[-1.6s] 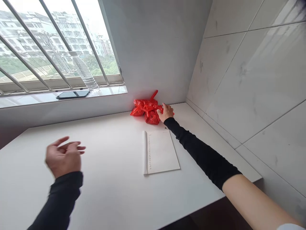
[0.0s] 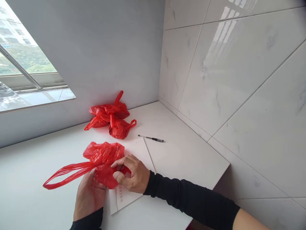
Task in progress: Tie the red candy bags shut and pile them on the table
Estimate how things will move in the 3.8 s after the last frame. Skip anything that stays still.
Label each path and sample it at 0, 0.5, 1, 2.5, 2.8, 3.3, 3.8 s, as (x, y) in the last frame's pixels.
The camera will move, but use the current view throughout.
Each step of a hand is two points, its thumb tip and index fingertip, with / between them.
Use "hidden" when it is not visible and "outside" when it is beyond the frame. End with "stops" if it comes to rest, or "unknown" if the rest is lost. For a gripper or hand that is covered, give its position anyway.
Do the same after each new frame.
red plastic candy bag: (105, 162) (106, 164) (106, 163) (115, 179) (113, 179) (111, 183) (111, 182)
left hand: (98, 167)/(98, 165) (98, 167)/(98, 164) (99, 167)/(101, 162) (96, 177)/(95, 177) (108, 179)/(100, 169) (90, 178)/(92, 175) (91, 179)/(97, 173)
right hand: (114, 177)/(112, 170) (117, 175)/(112, 171) (117, 176)/(112, 172) (132, 155)/(131, 158) (128, 160)/(129, 159) (131, 157)/(130, 159) (131, 156)/(132, 158)

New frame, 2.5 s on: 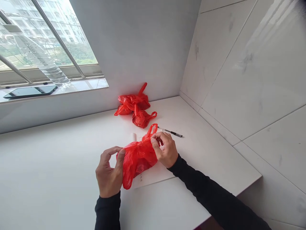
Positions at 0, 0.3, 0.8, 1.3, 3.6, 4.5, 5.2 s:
red plastic candy bag: (139, 157) (138, 157) (136, 160) (137, 159) (134, 161) (136, 169) (134, 191)
left hand: (124, 152)/(122, 153) (133, 156)/(127, 147) (120, 152)/(121, 150) (121, 153)/(125, 149) (125, 162)/(119, 160) (120, 192)/(116, 192) (95, 223)/(92, 193)
right hand: (154, 141)/(153, 142) (150, 144)/(151, 143) (153, 142)/(152, 143) (154, 141)/(154, 143) (142, 171)/(127, 179) (136, 148)/(132, 140) (142, 176)/(142, 170)

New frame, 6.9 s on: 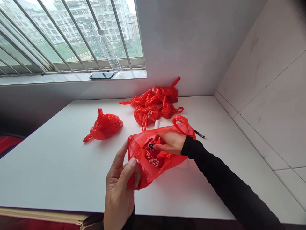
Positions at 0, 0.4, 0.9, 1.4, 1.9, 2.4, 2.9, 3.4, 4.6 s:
red plastic candy bag: (153, 155) (156, 155) (157, 154) (155, 154) (153, 147) (164, 138) (172, 159) (179, 178) (158, 170)
left hand: (134, 157)/(129, 141) (141, 156)/(133, 140) (137, 156)/(139, 162) (135, 156)/(132, 147) (116, 143)/(91, 120) (173, 146)/(158, 108) (140, 124)/(149, 135) (174, 146)/(169, 176) (139, 152)/(148, 133)
right hand: (158, 148)/(160, 143) (166, 144)/(166, 143) (167, 142)/(164, 138) unknown

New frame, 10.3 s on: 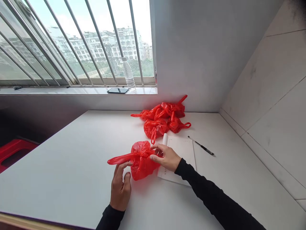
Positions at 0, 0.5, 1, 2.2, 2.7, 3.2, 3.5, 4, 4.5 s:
red plastic candy bag: (143, 159) (150, 167) (156, 161) (151, 160) (143, 169) (158, 173) (157, 171) (158, 165) (161, 169)
left hand: (128, 171)/(132, 163) (137, 167)/(137, 153) (137, 166)/(135, 160) (123, 156)/(122, 156) (122, 166)/(123, 167) (148, 176)/(139, 177) (136, 179)/(134, 174) (153, 183)/(149, 188) (139, 186)/(136, 189)
right hand: (151, 157)/(150, 149) (157, 161)/(150, 155) (173, 146)/(168, 142) (178, 134)/(176, 131) (157, 164)/(157, 166) (153, 183)/(148, 168) (167, 168)/(161, 159) (164, 162)/(165, 163) unknown

